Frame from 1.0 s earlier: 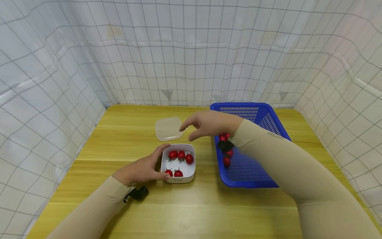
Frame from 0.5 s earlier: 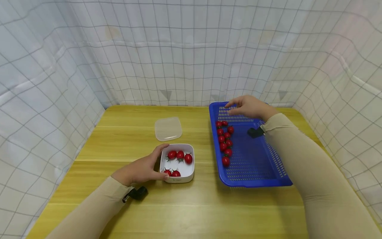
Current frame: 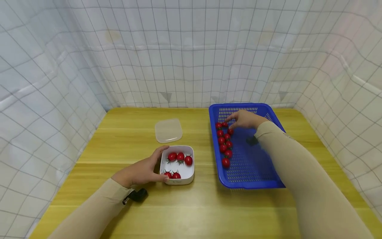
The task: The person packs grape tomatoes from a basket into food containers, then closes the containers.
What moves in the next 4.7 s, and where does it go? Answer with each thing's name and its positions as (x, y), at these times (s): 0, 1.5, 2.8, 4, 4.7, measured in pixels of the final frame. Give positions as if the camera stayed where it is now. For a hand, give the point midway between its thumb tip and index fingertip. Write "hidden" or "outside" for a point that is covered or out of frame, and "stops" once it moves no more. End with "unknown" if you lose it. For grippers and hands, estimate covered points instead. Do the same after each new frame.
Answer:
red grape tomato: (225, 125) (226, 127) (227, 127) (229, 113) (190, 135)
right hand: (221, 126) (219, 129) (220, 129) (220, 116) (182, 139)

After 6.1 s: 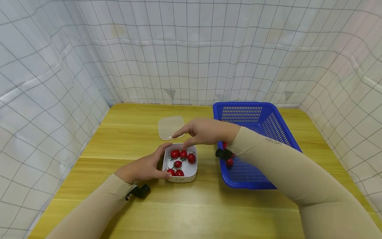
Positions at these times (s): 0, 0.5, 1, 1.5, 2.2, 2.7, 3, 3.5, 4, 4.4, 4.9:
red grape tomato: (240, 130) (240, 130) (240, 130) (237, 128) (231, 129) (231, 129) (231, 129) (230, 129) (230, 129) (230, 127) (235, 114)
right hand: (172, 143) (212, 115) (233, 125) (231, 129) (225, 130) (225, 129) (225, 130) (224, 130) (225, 129) (224, 129) (229, 115)

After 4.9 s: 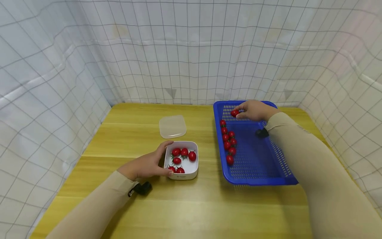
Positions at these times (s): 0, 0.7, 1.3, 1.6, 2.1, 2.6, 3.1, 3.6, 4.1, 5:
red grape tomato: (235, 113) (212, 114) (188, 136) (184, 137) (191, 165) stops
right hand: (229, 114) (205, 117) (182, 139) (177, 140) (205, 115) (219, 122) (217, 125) stops

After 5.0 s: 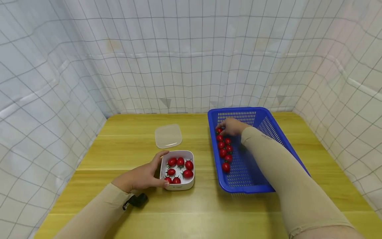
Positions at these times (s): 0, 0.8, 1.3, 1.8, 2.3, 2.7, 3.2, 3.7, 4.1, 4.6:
red grape tomato: (219, 131) (221, 117) (189, 136) (180, 149) (180, 171) stops
right hand: (212, 132) (212, 120) (181, 140) (172, 153) (180, 141) (209, 131) (220, 140) (218, 135) (213, 134) (211, 136)

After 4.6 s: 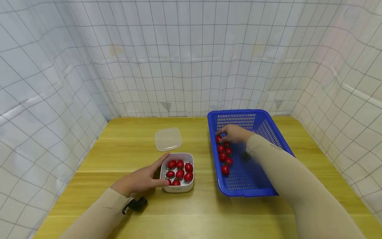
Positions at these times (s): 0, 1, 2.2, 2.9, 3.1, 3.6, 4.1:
red grape tomato: (218, 139) (218, 140) (219, 138) (219, 135) (219, 135) (221, 132) (221, 123)
right hand: (211, 139) (211, 140) (211, 140) (211, 137) (212, 137) (213, 134) (212, 126)

